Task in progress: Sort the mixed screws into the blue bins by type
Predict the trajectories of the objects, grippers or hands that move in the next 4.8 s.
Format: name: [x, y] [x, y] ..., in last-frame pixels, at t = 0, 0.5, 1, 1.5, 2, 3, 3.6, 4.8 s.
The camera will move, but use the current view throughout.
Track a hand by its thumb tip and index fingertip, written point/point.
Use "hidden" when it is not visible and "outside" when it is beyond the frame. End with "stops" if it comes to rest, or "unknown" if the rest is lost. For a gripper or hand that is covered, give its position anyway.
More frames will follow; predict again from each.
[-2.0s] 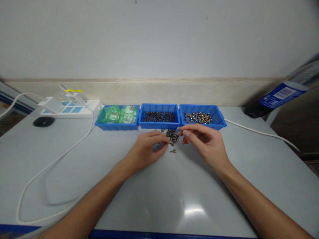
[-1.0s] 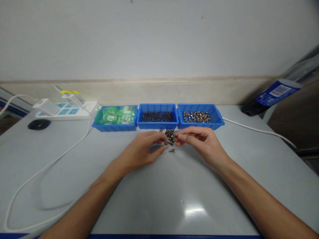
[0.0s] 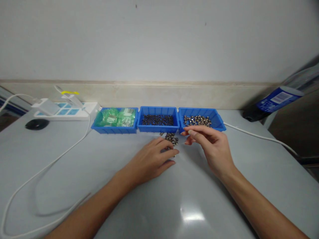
silver screw: [174, 155] [170, 148] [171, 145] [192, 124] hidden hidden hidden hidden
silver screw: hidden hidden hidden hidden hidden [162, 142] [170, 146] hidden
left hand: [174, 161]/[178, 154] [168, 149]/[172, 151] [169, 148]/[166, 134] [164, 148]/[168, 148] [160, 148]/[164, 151] [161, 143]/[163, 140] [169, 147]/[165, 140] [161, 143]/[168, 142]
right hand: [189, 131]/[185, 129] [187, 131]/[183, 130] [172, 150]/[169, 143] [196, 124]/[198, 115] [194, 126]/[194, 119] [183, 134]/[181, 131] [171, 150]/[169, 144] [190, 129]/[189, 123]

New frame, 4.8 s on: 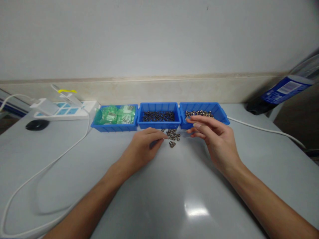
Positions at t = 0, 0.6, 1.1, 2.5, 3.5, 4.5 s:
silver screw: hidden [168, 138] [174, 140] hidden hidden hidden
left hand: [163, 139]/[170, 139] [169, 140]/[170, 135] [176, 142]/[170, 135] [169, 140]/[168, 132] [162, 140]/[168, 137] [164, 139]/[169, 138]
right hand: [193, 123]/[191, 118] [182, 134]/[180, 131] [174, 145]/[172, 139] [184, 131]/[181, 126] [191, 125]/[189, 119] [190, 127]/[188, 119]

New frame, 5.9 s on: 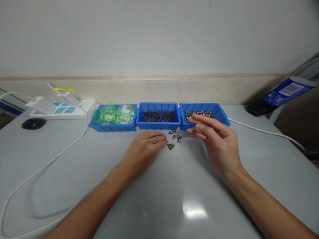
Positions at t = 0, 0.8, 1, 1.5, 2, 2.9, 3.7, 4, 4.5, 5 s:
silver screw: hidden [165, 140] [168, 138] [190, 121] hidden hidden hidden hidden hidden hidden
silver screw: hidden hidden hidden hidden hidden hidden hidden hidden [164, 139] [172, 141]
left hand: [164, 143]/[169, 142] [163, 140]/[167, 137] [165, 138]/[164, 131] [154, 139]/[164, 135] [156, 138]/[162, 136] [165, 143]/[163, 143] [161, 143]/[165, 143] [162, 140]/[166, 141] [164, 140]/[168, 140] [172, 142]/[162, 139]
right hand: [196, 125]/[194, 117] [193, 126]/[190, 122] [182, 136]/[179, 130] [190, 126]/[193, 116] [193, 126]/[194, 116] [171, 147]/[169, 141] [194, 124]/[196, 116] [193, 125]/[193, 118] [190, 127]/[189, 124] [174, 145]/[174, 140]

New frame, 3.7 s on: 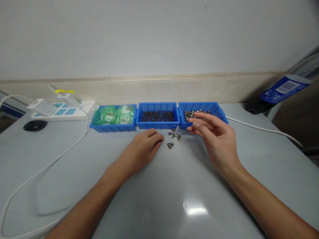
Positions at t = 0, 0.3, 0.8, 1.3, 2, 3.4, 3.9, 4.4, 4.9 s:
silver screw: hidden hidden [164, 138] [172, 139] hidden hidden hidden hidden hidden
silver screw: hidden hidden hidden hidden hidden hidden [165, 143] [170, 139] [185, 125]
left hand: [161, 142]/[165, 142] [162, 139]/[165, 140] [164, 139]/[168, 139] [171, 140]/[162, 137] [161, 143]/[167, 144] [172, 146]/[181, 137] [163, 141]/[168, 141] [170, 141]/[167, 128] [164, 147]/[172, 147]
right hand: [193, 123]/[194, 115] [191, 124]/[192, 117] [189, 126]/[187, 122] [173, 143]/[173, 138] [194, 122]/[195, 116] [195, 121]/[199, 110] [181, 140]/[175, 134] [173, 145]/[170, 137] [188, 127]/[189, 118]

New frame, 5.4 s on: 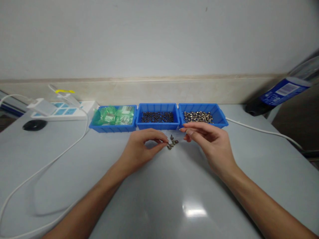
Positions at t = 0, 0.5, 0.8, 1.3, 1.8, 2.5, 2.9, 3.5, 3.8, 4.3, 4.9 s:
silver screw: hidden hidden hidden hidden hidden [166, 147] [166, 147] [168, 144] [169, 143] [170, 140] hidden
left hand: [166, 143]/[169, 142] [172, 143]/[166, 132] [174, 145]/[166, 135] [171, 155]/[175, 149] [165, 144]/[169, 143] [165, 142]/[170, 142] [170, 143]/[161, 137] [168, 151]/[173, 153] [167, 147]/[171, 149] [170, 143]/[168, 132] [172, 151]/[181, 143]
right hand: [186, 131]/[183, 126] [175, 142]/[173, 135] [174, 148]/[171, 141] [194, 124]/[192, 117] [193, 125]/[190, 121] [189, 128]/[186, 124] [176, 143]/[172, 139] [193, 124]/[194, 115] [191, 126]/[189, 118] [176, 140]/[173, 134] [191, 126]/[188, 121]

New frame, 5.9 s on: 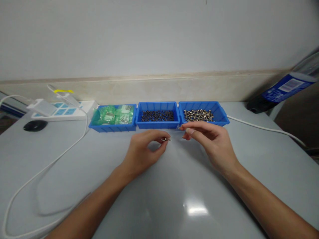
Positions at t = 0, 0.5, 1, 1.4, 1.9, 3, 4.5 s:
silver screw: hidden hidden hidden [164, 140] [164, 140] hidden [180, 127]
left hand: [165, 142]/[169, 139] [172, 144]/[168, 134] [163, 144]/[168, 142] [162, 138]/[169, 134] [167, 138]/[164, 131] [163, 143]/[167, 144] [161, 139]/[161, 140]
right hand: [186, 129]/[182, 127] [175, 146]/[171, 141] [196, 122]/[195, 114] [189, 126]/[186, 121] [179, 136]/[175, 131] [195, 123]/[195, 114] [187, 128]/[183, 127]

